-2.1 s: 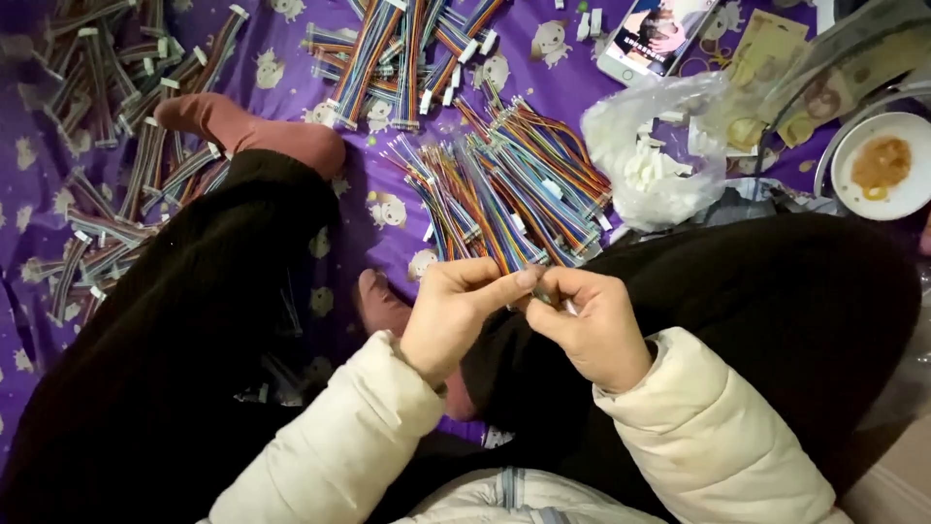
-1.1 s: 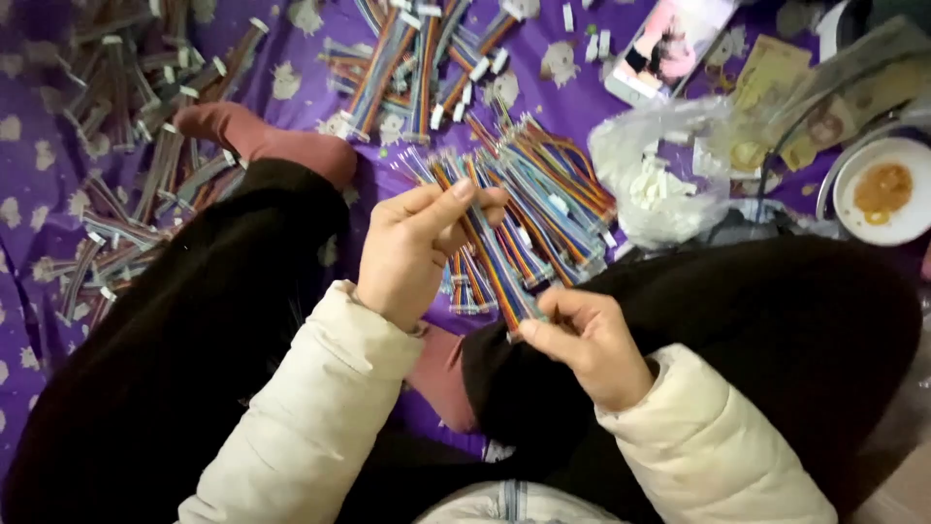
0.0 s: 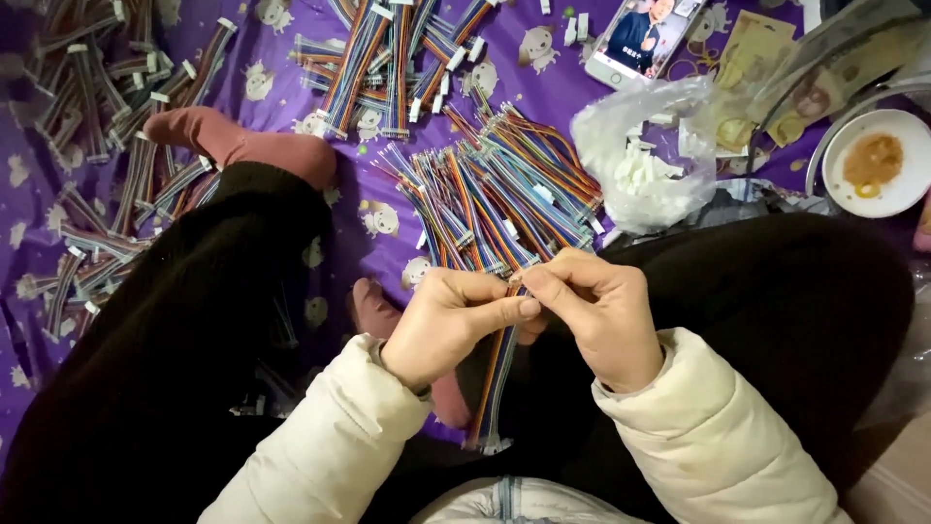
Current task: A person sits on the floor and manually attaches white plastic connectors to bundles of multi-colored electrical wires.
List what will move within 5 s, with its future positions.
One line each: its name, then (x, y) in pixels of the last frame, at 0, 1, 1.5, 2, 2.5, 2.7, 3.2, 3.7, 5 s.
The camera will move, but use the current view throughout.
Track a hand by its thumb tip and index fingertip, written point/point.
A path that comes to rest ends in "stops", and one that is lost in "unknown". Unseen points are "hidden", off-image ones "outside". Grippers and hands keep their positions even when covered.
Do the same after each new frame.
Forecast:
multicolored ribbon cable: (498, 364) (488, 366) (490, 374) (485, 374) (460, 320) (450, 330) (467, 348) (451, 340) (443, 326)
left hand: (546, 309)/(515, 339) (524, 316)/(532, 322) (547, 322)/(517, 352) (541, 315)/(514, 346) (493, 266)/(503, 259) (488, 277)/(498, 270) (509, 308)/(524, 313) (501, 298)/(521, 295) (501, 323)/(498, 328)
right hand: (522, 275)/(528, 309) (526, 288)/(520, 297) (523, 280)/(535, 309) (520, 276)/(524, 303) (535, 256)/(533, 248) (541, 302)/(536, 304) (509, 305)/(522, 309) (520, 295)/(505, 295) (539, 295)/(522, 268)

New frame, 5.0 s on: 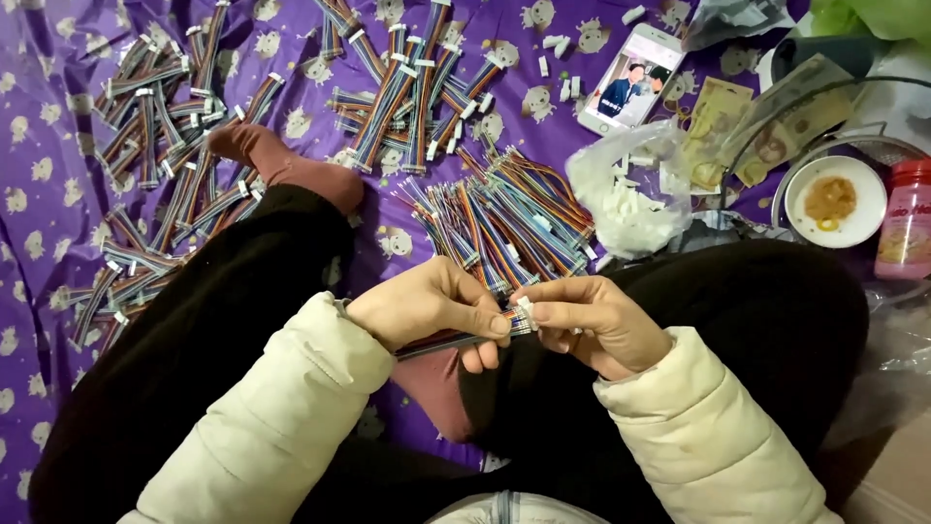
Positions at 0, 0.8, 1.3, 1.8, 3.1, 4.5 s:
left hand: (504, 333)/(501, 340) (500, 331)/(501, 339) (495, 331)/(499, 342) (502, 324)/(511, 337) (499, 317)/(487, 318) (518, 307)/(505, 297)
right hand: (537, 316)/(522, 292) (532, 315)/(521, 296) (527, 317)/(519, 302) (523, 313)/(522, 301) (518, 304)/(514, 295) (533, 285)/(528, 312)

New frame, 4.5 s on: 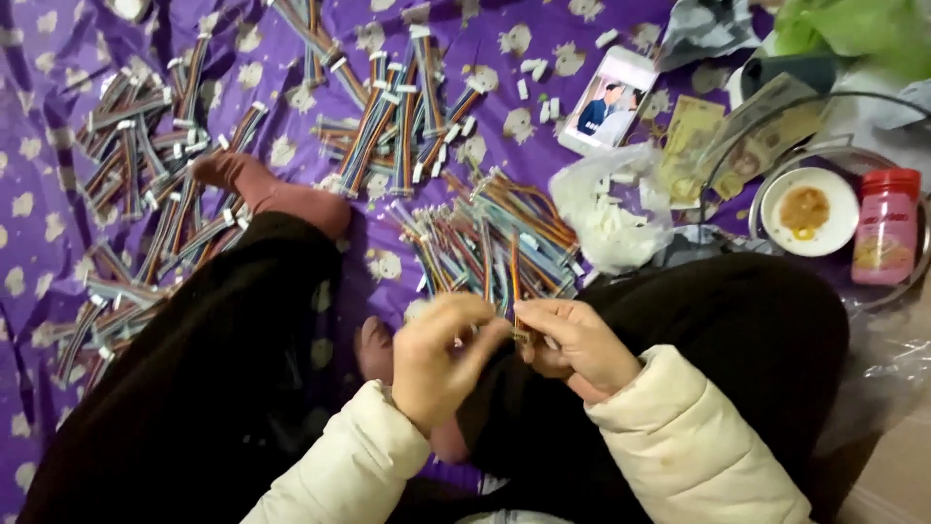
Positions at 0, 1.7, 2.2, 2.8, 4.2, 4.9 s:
multicolored ribbon cable: (516, 284) (509, 254) (516, 256) (485, 296) (470, 268) (470, 325)
left hand: (509, 328)/(496, 319) (321, 310)/(330, 309) (426, 316)/(440, 295) (232, 333)/(265, 327) (464, 247)/(489, 258) (452, 255)/(480, 260)
right hand: (523, 304)/(519, 331) (526, 329)/(535, 355) (531, 323)/(520, 337) (522, 345)/(528, 367) (514, 340)/(517, 363) (512, 361)/(505, 368)

